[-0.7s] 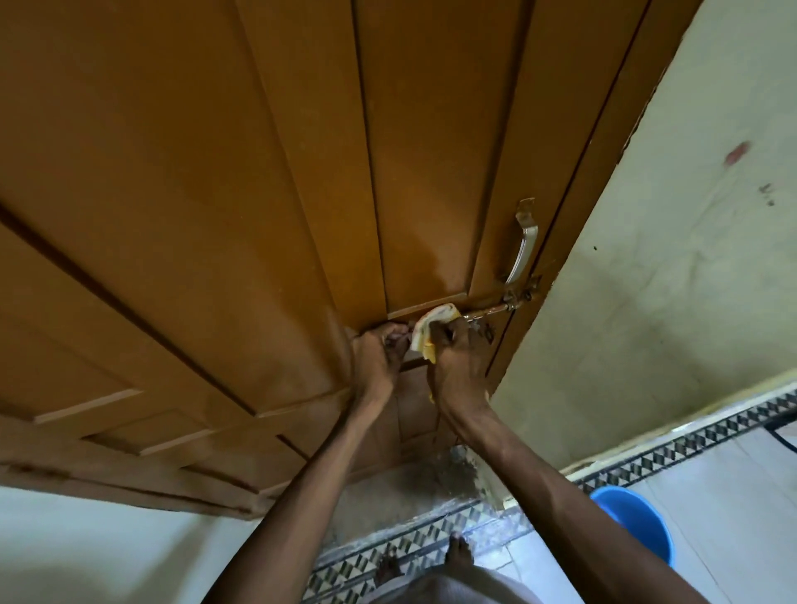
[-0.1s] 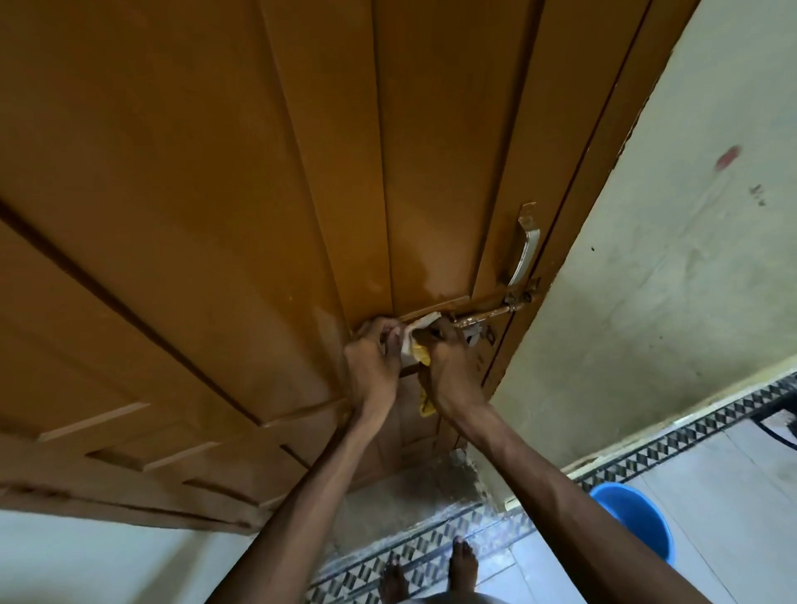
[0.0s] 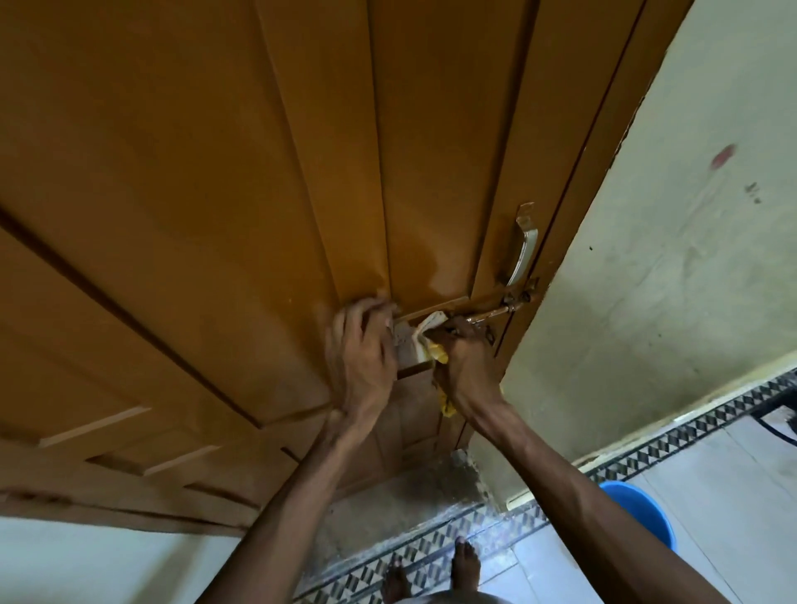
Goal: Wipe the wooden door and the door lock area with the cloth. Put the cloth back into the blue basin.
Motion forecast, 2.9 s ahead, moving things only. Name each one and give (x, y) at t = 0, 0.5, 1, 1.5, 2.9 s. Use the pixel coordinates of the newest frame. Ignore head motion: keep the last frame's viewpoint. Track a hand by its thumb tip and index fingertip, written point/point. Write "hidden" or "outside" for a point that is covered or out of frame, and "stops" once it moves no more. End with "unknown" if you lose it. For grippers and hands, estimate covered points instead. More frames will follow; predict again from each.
yellow-orange cloth: (432, 345) (425, 343) (476, 427) (632, 520) outside
left hand: (381, 317)/(386, 304) (387, 296)/(362, 248) (426, 352)/(426, 350) (623, 505)/(605, 498) outside/(791, 532)
right hand: (440, 345)/(420, 334) (437, 344)/(427, 327) (488, 402)/(487, 384) (641, 509)/(622, 486) outside

